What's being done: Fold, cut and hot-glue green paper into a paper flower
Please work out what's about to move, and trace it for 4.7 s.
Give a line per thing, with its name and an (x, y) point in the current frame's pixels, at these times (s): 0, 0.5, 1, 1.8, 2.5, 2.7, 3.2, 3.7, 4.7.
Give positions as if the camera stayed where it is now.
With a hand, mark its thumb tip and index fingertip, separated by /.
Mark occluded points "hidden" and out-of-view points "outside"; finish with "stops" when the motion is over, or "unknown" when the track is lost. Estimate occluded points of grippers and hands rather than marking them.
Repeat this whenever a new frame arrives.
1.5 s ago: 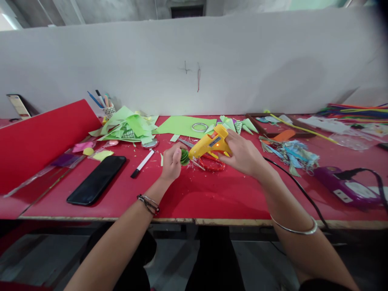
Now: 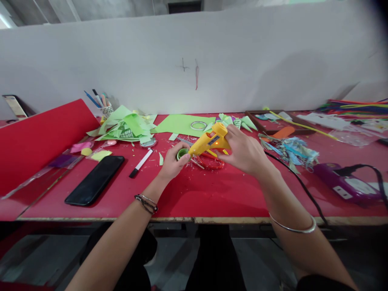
yellow hot glue gun: (212, 137) (214, 135) (214, 134) (211, 138) (208, 140) (209, 139) (255, 119) (246, 134) (247, 136)
left hand: (190, 154)/(190, 153) (182, 148)/(182, 145) (183, 148)/(183, 146) (182, 146)/(182, 143) (181, 145)/(183, 143) (181, 145)/(183, 144) (176, 142)/(178, 141) (177, 143)/(179, 142) (196, 159)/(192, 138)
right hand: (217, 151)/(218, 137) (222, 148)/(219, 136) (221, 147)/(220, 138) (221, 151)/(219, 144) (215, 153)/(212, 142) (211, 155)/(211, 139) (246, 133)/(253, 125) (242, 142)/(249, 137) (196, 157)/(193, 157)

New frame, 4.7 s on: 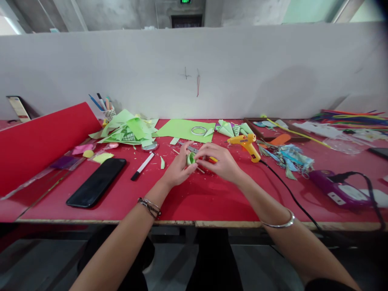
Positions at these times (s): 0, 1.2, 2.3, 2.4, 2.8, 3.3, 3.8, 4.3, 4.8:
left hand: (197, 163)/(194, 143) (195, 163)/(193, 149) (200, 169)/(197, 164) (200, 169)/(197, 160) (196, 165)/(193, 161) (198, 168)/(197, 164) (197, 166)/(195, 162) (196, 165)/(193, 161) (196, 164)/(196, 155)

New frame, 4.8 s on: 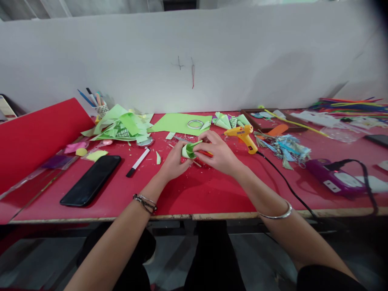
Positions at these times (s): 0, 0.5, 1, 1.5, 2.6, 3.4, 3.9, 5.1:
rolled green paper flower: (189, 151) (188, 151) (189, 151) (190, 147) (187, 146) (190, 155) (191, 160) (192, 160)
left hand: (192, 158)/(191, 149) (191, 158)/(191, 151) (192, 159)/(191, 152) (190, 156)/(191, 146) (189, 154)/(187, 140) (194, 160)/(196, 156) (200, 166)/(196, 165) (197, 164)/(195, 157)
right hand: (197, 153)/(194, 154) (195, 153)/(194, 155) (194, 154)/(194, 156) (193, 151)/(193, 153) (192, 153)/(189, 153) (198, 152)/(190, 146) (195, 158)/(190, 156) (194, 150)/(197, 154)

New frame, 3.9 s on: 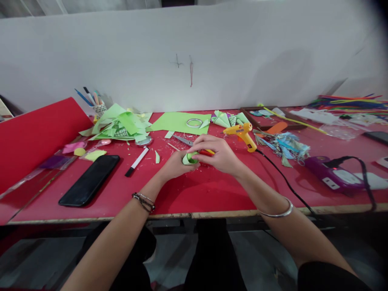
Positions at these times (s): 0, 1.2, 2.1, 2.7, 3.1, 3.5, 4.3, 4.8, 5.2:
left hand: (199, 164)/(195, 164) (196, 163)/(194, 155) (197, 165)/(196, 160) (195, 164)/(194, 158) (193, 162)/(193, 155) (193, 160)/(192, 154) (194, 163)/(191, 158) stops
right hand: (194, 157)/(189, 154) (193, 149)/(196, 153) (195, 155)/(193, 154) (194, 157)/(196, 159) (194, 153)/(195, 156) (195, 152)/(193, 152) (199, 158)/(197, 161) stops

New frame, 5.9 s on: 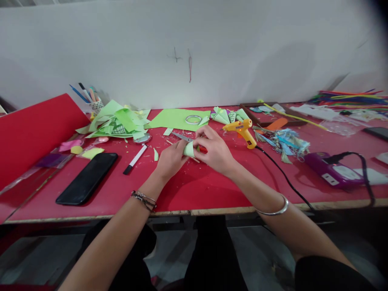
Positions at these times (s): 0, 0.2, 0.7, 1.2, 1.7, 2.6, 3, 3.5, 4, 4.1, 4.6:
rolled green paper flower: (190, 150) (189, 149) (188, 148) (187, 150) (187, 153) (190, 156) (189, 154) (187, 154) (187, 153) (187, 153) (188, 158)
left hand: (189, 154)/(187, 147) (189, 155)/(188, 147) (189, 155)/(189, 147) (192, 157)/(189, 151) (192, 159)/(190, 155) (195, 162)/(194, 155) (191, 158)/(191, 155) (191, 158)/(190, 155) (187, 155)/(186, 153) (185, 155)/(185, 153) (196, 165)/(191, 166)
right hand: (193, 149)/(194, 151) (194, 147)/(192, 146) (197, 147)/(192, 141) (198, 151)/(195, 153) (196, 153)/(194, 155) (194, 159)/(191, 152) (191, 158)/(190, 149) (190, 153)/(192, 151) (190, 147)/(194, 148) (190, 146)/(194, 147) (195, 153)/(195, 153)

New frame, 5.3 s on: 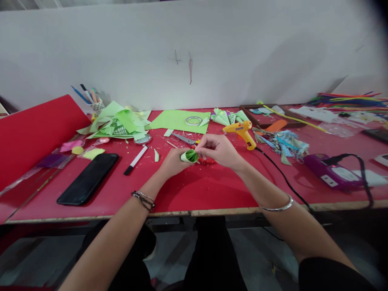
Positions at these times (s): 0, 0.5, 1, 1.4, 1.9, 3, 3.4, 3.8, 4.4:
rolled green paper flower: (189, 156) (187, 151) (186, 150) (187, 151) (188, 150) (191, 140) (191, 146) (192, 149) (194, 147)
left hand: (194, 161)/(195, 158) (190, 156)/(189, 156) (190, 155)/(188, 153) (191, 157)/(187, 155) (193, 157)/(191, 151) (185, 143)/(183, 136) (184, 141)/(182, 139) (185, 142)/(185, 142) (195, 155)/(197, 142)
right hand: (196, 151)/(199, 152) (194, 145)/(200, 148) (195, 153)/(193, 150) (198, 150)/(194, 149) (198, 149)/(193, 139) (194, 148)/(189, 140) (191, 157)/(185, 144) (187, 158)/(184, 148) (194, 162)/(192, 161)

